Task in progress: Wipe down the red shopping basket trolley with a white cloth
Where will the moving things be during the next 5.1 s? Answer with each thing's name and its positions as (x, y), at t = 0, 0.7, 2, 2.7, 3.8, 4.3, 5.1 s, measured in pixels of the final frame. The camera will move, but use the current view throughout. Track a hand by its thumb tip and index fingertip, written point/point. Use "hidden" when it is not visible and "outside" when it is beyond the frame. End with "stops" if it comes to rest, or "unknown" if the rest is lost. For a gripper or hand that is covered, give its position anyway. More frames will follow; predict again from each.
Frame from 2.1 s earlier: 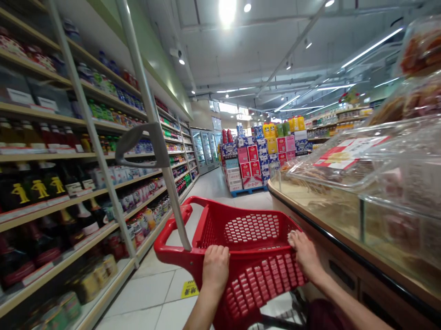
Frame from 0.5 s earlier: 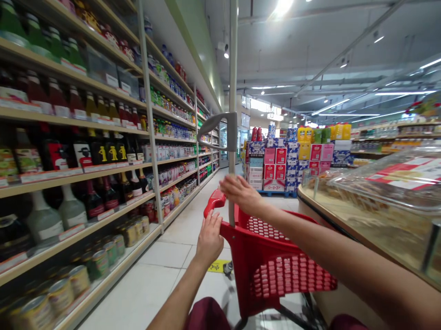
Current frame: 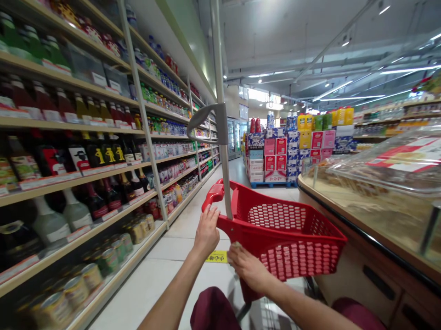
red shopping basket trolley: (272, 237) (275, 235) (271, 230) stops
white cloth: (234, 248) (246, 225) (300, 254) (320, 247) (317, 237) (297, 250) (270, 227)
left hand: (211, 229)/(220, 212) (216, 226)/(221, 208) (265, 244)/(266, 225) (262, 244)/(264, 225) (261, 246)/(262, 225) (264, 248)/(263, 226) (248, 241)/(251, 221)
right hand: (233, 262)/(224, 256) (248, 249)/(241, 239) (299, 256)/(291, 245) (320, 253)/(311, 241) (317, 252)/(310, 238) (300, 254)/(291, 242) (276, 247)/(268, 236)

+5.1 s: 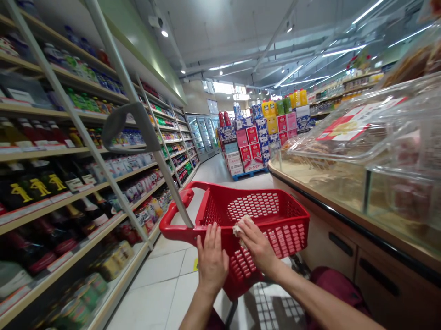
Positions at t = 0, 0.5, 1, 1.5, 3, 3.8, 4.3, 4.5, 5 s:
white cloth: (241, 227) (220, 238) (198, 249) (245, 219) (301, 213) (285, 215) (263, 221) (292, 213) (254, 222)
left hand: (219, 250)/(219, 228) (188, 248)/(188, 227) (176, 250)/(175, 228) (207, 246)/(209, 225) (236, 250)/(232, 227) stops
right hand: (249, 247)/(240, 237) (219, 256)/(209, 250) (197, 263)/(187, 257) (246, 228)/(237, 220) (299, 222)/(289, 212) (289, 223)/(278, 214) (280, 226)/(268, 219) (289, 223)/(278, 213) (268, 230)/(256, 220)

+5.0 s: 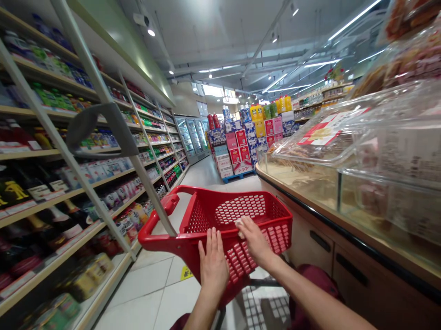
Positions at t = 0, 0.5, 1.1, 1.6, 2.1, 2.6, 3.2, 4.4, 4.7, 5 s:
red shopping basket trolley: (229, 235) (229, 234) (230, 236) (231, 235) (231, 235) (230, 235) (227, 240) (219, 250) (224, 245) (223, 247)
white cloth: (240, 225) (230, 228) (246, 223) (250, 223) (287, 212) (250, 221) (175, 240) (143, 199) (179, 253) (179, 267)
left hand: (223, 256)/(218, 232) (223, 257)/(219, 233) (222, 258)/(219, 234) (226, 257)/(224, 234) (231, 256)/(229, 233) (220, 256)/(218, 233) (160, 261)/(154, 239) (157, 270)/(156, 241) (155, 272)/(155, 242) (152, 268)/(156, 239)
right hand: (253, 231)/(242, 222) (244, 234)/(232, 227) (251, 232)/(240, 223) (263, 229)/(252, 221) (286, 221)/(275, 212) (255, 228)/(245, 220) (185, 248)/(175, 235) (140, 231)/(122, 228) (179, 293)/(168, 291) (183, 289)/(169, 286)

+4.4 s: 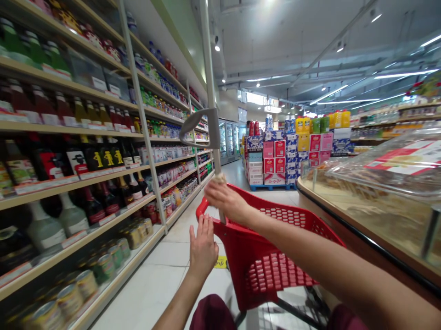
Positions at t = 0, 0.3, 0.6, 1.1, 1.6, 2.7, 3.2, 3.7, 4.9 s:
red shopping basket trolley: (270, 244) (270, 243) (271, 243) (271, 238) (273, 219) (267, 223) (260, 225) stops
white cloth: (218, 182) (227, 235) (231, 245) (244, 226) (256, 217) (279, 202) (272, 212) (263, 218) (241, 220)
left hand: (210, 242)/(212, 219) (209, 242)/(211, 219) (209, 238)/(213, 217) (215, 227)/(217, 218) (243, 225)/(243, 219) (249, 212)/(249, 205) (273, 214)/(272, 203) (253, 220)/(260, 211) (229, 223)/(237, 210)
right hand: (213, 205)/(202, 199) (226, 267)/(217, 262) (234, 265)/(223, 257) (252, 235)/(242, 225) (258, 229)/(250, 216) (277, 213)/(266, 202) (280, 208)/(273, 196) (279, 217)/(273, 206) (288, 221)/(282, 209)

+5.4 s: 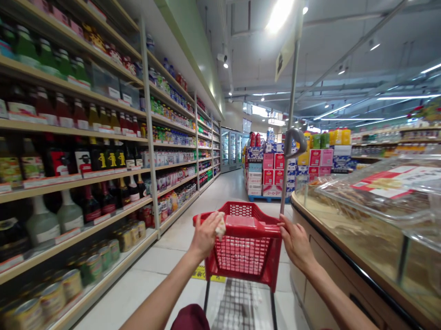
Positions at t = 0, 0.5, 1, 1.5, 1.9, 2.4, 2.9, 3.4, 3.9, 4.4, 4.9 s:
white cloth: (220, 225) (225, 222) (247, 229) (242, 219) (263, 226) (253, 228) (264, 221) (275, 222) (263, 219) (248, 224) (255, 221)
left hand: (217, 229)/(226, 218) (226, 227)/(234, 214) (241, 231)/(248, 217) (237, 243)/(235, 219) (237, 242)/(236, 220) (239, 240)/(238, 220) (238, 236)/(239, 220) (236, 237)/(234, 220) (227, 232)/(224, 221) (235, 234)/(230, 225) (226, 235)/(222, 228)
right hand: (281, 229)/(278, 217) (287, 229)/(284, 215) (286, 231)/(284, 216) (247, 230)/(242, 220) (271, 227)/(266, 220) (266, 232)/(259, 223) (268, 230)/(262, 220) (267, 227)/(262, 215) (265, 228)/(261, 216) (258, 226)/(252, 216) (258, 225)/(252, 216)

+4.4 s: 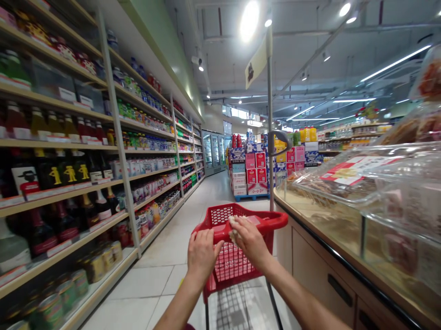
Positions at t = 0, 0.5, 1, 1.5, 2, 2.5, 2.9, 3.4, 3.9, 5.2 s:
red shopping basket trolley: (233, 243) (232, 247) (227, 239) (224, 243) (222, 248) (219, 252) (223, 253) stops
white cloth: (233, 227) (240, 223) (239, 224) (261, 225) (270, 223) (257, 229) (254, 234) (269, 267) (273, 241) (260, 230)
left hand: (221, 240)/(216, 231) (211, 242)/(207, 235) (227, 245)/(222, 231) (233, 250)/(228, 235) (228, 268)/(224, 243) (232, 275)/(232, 246) (239, 277)/(237, 248) (237, 278)/(237, 248) (239, 277)/(239, 248) (221, 284)/(223, 255)
right hand: (243, 228)/(237, 218) (243, 226)/(236, 218) (244, 227)/(236, 221) (264, 227)/(258, 224) (273, 229)/(266, 221) (268, 232)/(261, 225) (266, 238)/(257, 231) (280, 274)/(269, 263) (281, 268)/(271, 258) (269, 238)/(260, 229)

